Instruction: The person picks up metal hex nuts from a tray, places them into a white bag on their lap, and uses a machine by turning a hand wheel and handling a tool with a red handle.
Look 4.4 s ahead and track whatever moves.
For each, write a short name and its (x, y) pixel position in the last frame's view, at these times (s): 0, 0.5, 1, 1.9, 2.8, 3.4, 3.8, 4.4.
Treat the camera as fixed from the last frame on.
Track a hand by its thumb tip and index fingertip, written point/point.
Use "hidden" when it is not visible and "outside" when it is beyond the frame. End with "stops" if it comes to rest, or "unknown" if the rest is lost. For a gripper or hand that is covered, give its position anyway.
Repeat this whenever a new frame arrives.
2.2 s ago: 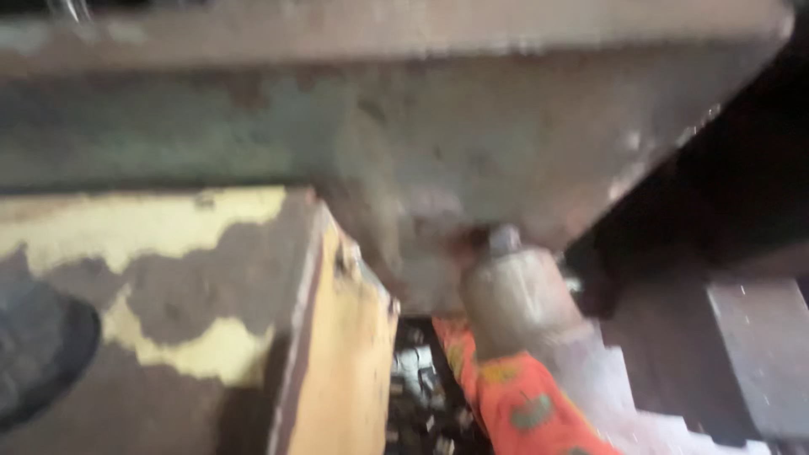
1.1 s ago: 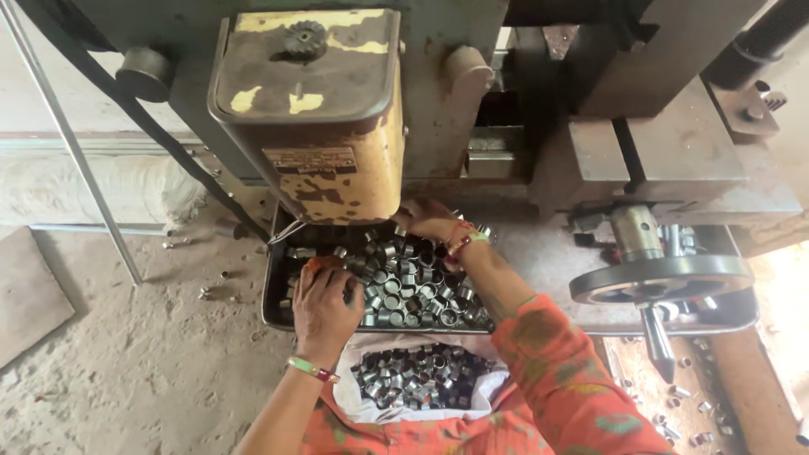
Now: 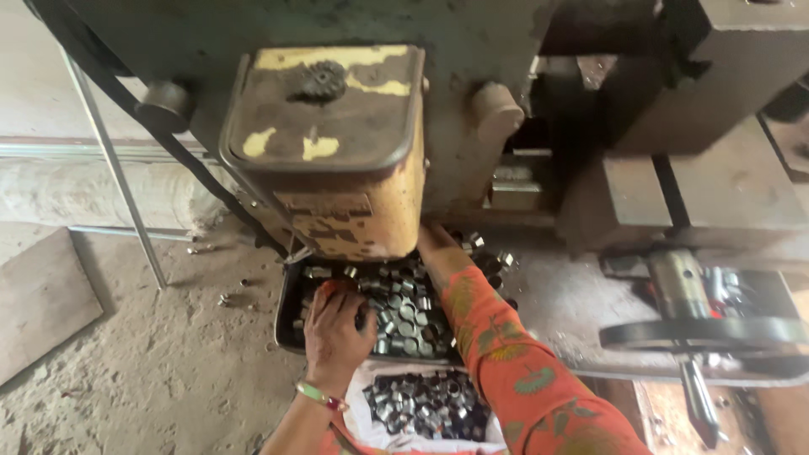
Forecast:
left hand: (369, 306)/(361, 297) (368, 305)/(363, 299) (362, 307)/(356, 304) (377, 305)/(360, 283) (395, 296)/(390, 273) (468, 233)/(456, 213) (455, 180)/(451, 178) (471, 114)/(463, 115)
right hand: (369, 191)/(373, 179) (402, 255)/(394, 243) (510, 333)/(505, 320) (552, 322)/(563, 327) (551, 316)/(560, 324) (577, 324)/(581, 340) (569, 323)/(572, 331) (575, 305)/(580, 308)

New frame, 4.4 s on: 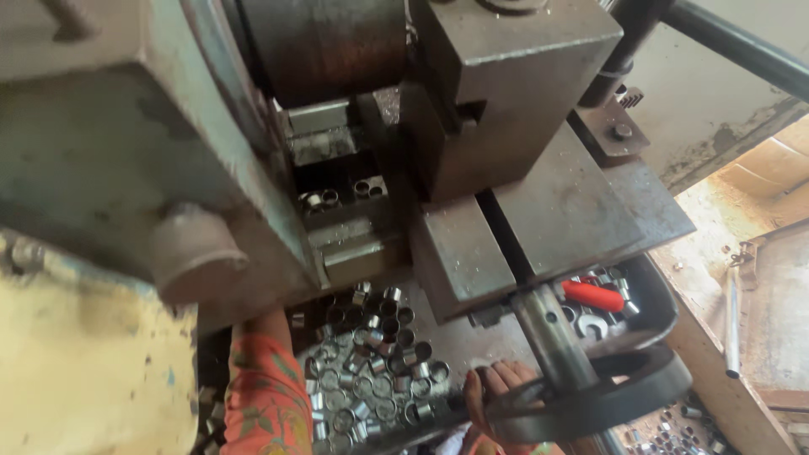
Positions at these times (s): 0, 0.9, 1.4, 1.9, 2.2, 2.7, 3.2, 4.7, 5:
left hand: (295, 186)/(290, 187) (331, 154)/(324, 154) (368, 199)/(359, 196) (437, 314)/(435, 299) (408, 282)/(403, 265) (412, 210)/(399, 200) (430, 199)/(418, 187) (461, 324)/(458, 303) (452, 292)/(434, 275)
right hand: (471, 374)/(476, 375) (455, 369)/(464, 368) (467, 370)/(481, 378) (438, 388)/(474, 312) (434, 387)/(455, 317) (414, 364)/(429, 324) (420, 370)/(434, 339) (473, 373)/(474, 358) (479, 368)/(483, 351)

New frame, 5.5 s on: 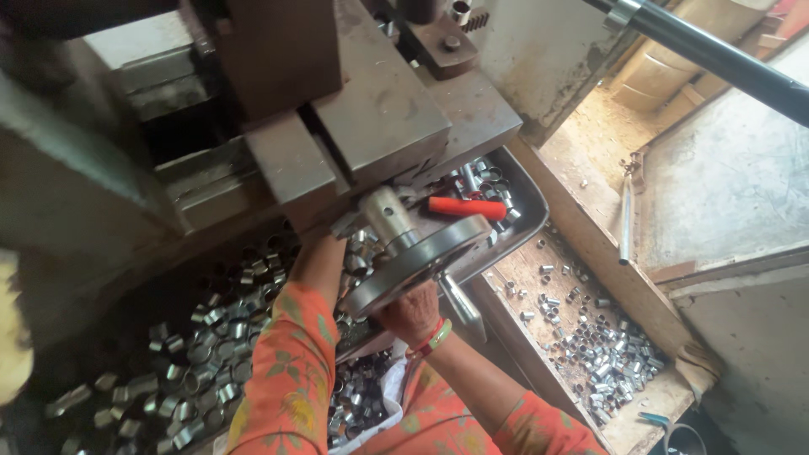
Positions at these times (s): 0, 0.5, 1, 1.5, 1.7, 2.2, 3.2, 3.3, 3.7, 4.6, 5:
handful of metal rings: hidden hidden hidden hidden hidden hidden hidden hidden (292, 252) (291, 265) (230, 315)
left hand: (363, 167)/(348, 160) (362, 159)/(349, 153) (358, 163)/(347, 155) (353, 169)/(344, 159) (350, 168)/(341, 156) (363, 216)/(362, 211) (369, 214)/(356, 210) (368, 225)/(359, 220) (307, 256)/(291, 240) (292, 279)/(296, 260) (233, 315)/(221, 293)
right hand: (369, 300)/(377, 272) (364, 276)/(367, 257) (365, 282)/(364, 263) (369, 292)/(371, 271) (376, 285)/(381, 274) (376, 274)/(377, 253) (380, 270)/(386, 248) (376, 272)/(382, 246) (365, 262)/(371, 224) (354, 265)/(361, 245) (379, 216)/(380, 211)

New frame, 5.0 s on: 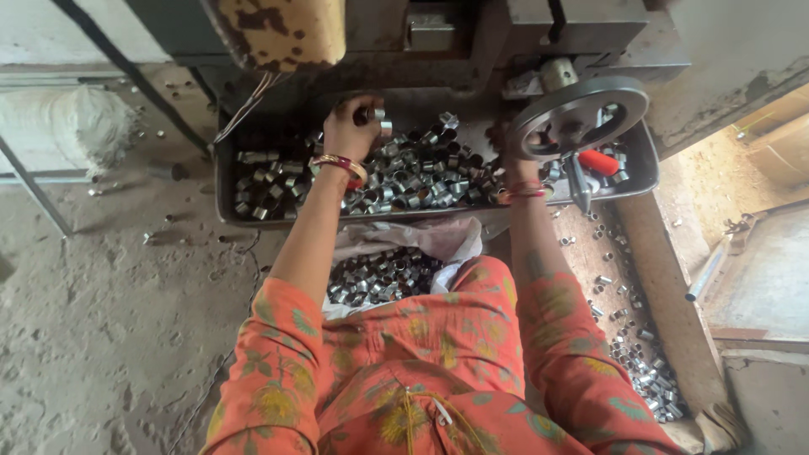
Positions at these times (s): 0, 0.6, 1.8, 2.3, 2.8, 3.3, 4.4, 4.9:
handful of metal rings: (375, 120) (376, 227) (360, 252) (350, 257) (351, 267) (363, 258) (360, 261) (319, 257)
handful of metal rings: hidden (435, 203) (444, 280) (419, 288) (434, 293) (423, 282) (401, 279) (419, 250)
left hand: (378, 121)/(379, 99) (353, 233)/(369, 202) (359, 244)/(365, 239) (349, 253)/(359, 247) (345, 263)/(354, 258) (357, 261)/(368, 255) (352, 265)/(368, 259) (321, 256)/(332, 249)
right hand: (505, 120)/(504, 120) (439, 166)/(431, 168) (453, 255)/(432, 257) (421, 264)/(403, 268) (434, 267)/(417, 273) (429, 268)/(416, 277) (397, 282)/(392, 274) (416, 253)/(412, 245)

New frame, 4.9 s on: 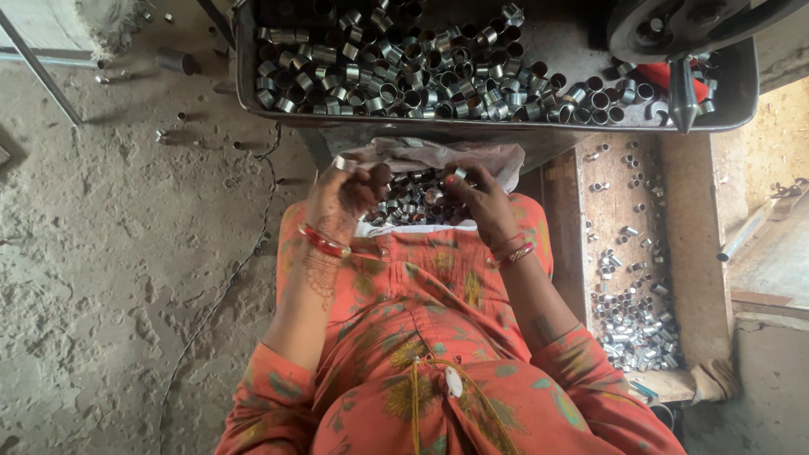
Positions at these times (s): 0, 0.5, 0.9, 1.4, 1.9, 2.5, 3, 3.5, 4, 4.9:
handful of metal rings: (346, 168) (408, 189) hidden hidden hidden hidden hidden hidden hidden hidden
handful of metal rings: (458, 177) (444, 206) (417, 189) hidden hidden hidden hidden hidden hidden hidden
handful of metal rings: hidden hidden hidden hidden hidden (536, 94) (419, 180) (410, 231) (390, 211) (395, 212)
left hand: (349, 167)/(361, 162) (397, 189)/(393, 182) (402, 184)/(408, 175) (387, 214)/(389, 203) (389, 219)/(386, 211) (466, 91)/(464, 75) (404, 143)/(440, 152) (402, 211)/(414, 209) (388, 191)/(402, 193) (384, 187)/(409, 183)
right hand: (454, 180)/(450, 170) (457, 177)/(427, 180) (423, 187)/(413, 174) (474, 161)/(473, 147) (532, 99)/(581, 51) (529, 106)/(545, 71) (428, 186)/(418, 161) (466, 20)/outside (466, 21)/(478, 24) (578, 22)/(572, 26)

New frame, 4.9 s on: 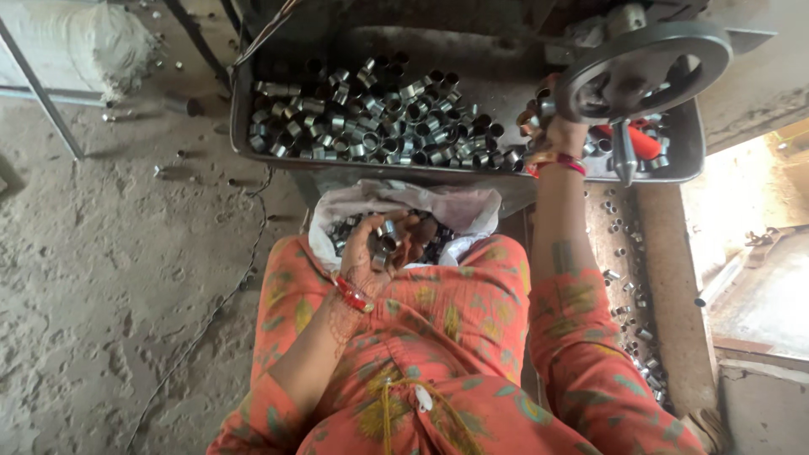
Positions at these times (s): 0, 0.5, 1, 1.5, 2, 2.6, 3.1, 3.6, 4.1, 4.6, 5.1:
handful of metal rings: (386, 243) (408, 252) (388, 241) (384, 228) hidden hidden hidden hidden hidden hidden hidden
handful of metal rings: (537, 114) (423, 196) (455, 218) (454, 246) (449, 236) (443, 224) (405, 232) hidden hidden hidden hidden
handful of metal rings: hidden hidden hidden hidden (517, 150) (517, 150) (517, 150) (502, 146) (489, 143) (452, 167) (420, 221)
left hand: (376, 219)/(400, 216) (401, 218)/(423, 221) (377, 219)/(401, 217) (374, 213)/(385, 211) (348, 216)/(361, 214) (370, 222)/(389, 215) (385, 211)/(408, 211) (375, 202)/(385, 212) (391, 213)/(406, 221) (408, 185)/(436, 195) (394, 203)/(419, 204)
right hand: (549, 80)/(545, 84) (412, 185)/(418, 176) (465, 182)/(454, 190) (461, 225)/(445, 237) (377, 302)/(366, 285) (452, 205)/(431, 201) (450, 195)/(425, 191) (503, 140)/(537, 114) (486, 153)/(493, 124) (452, 182)/(460, 154) (430, 221)/(427, 193)

